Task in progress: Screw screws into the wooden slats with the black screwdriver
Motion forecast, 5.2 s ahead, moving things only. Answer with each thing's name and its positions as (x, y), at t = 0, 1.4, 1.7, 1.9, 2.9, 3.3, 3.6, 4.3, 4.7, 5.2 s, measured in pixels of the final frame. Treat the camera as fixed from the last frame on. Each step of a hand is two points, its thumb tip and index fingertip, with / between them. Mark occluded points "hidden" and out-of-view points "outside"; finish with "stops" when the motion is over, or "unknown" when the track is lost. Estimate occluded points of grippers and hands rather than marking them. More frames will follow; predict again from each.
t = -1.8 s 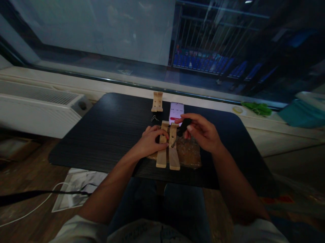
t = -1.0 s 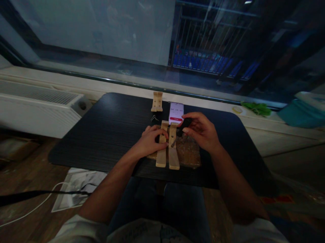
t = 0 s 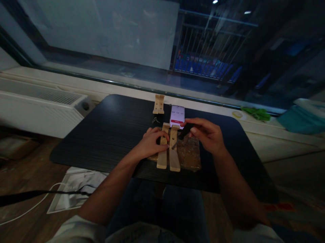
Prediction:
right hand: (189, 130)/(186, 121) (186, 132)/(188, 120) (185, 132)/(187, 121) (184, 133)/(187, 122) (183, 134)/(185, 122) (186, 134)/(186, 123) (185, 133)/(187, 121) (181, 135)/(188, 122) (187, 133)/(185, 124) (188, 133)/(187, 125)

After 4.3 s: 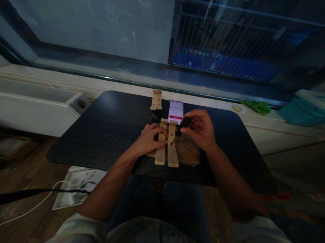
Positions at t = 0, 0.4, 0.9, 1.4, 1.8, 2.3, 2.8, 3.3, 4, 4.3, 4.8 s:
right hand: (179, 131)/(185, 117) (185, 129)/(183, 118) (185, 128)/(185, 120) (178, 131)/(186, 119) (176, 129)/(187, 120) (178, 130)/(182, 120) (184, 128)/(184, 120) (179, 131)/(185, 117) (184, 129)/(183, 120) (182, 129)/(184, 117) (178, 130)/(184, 118)

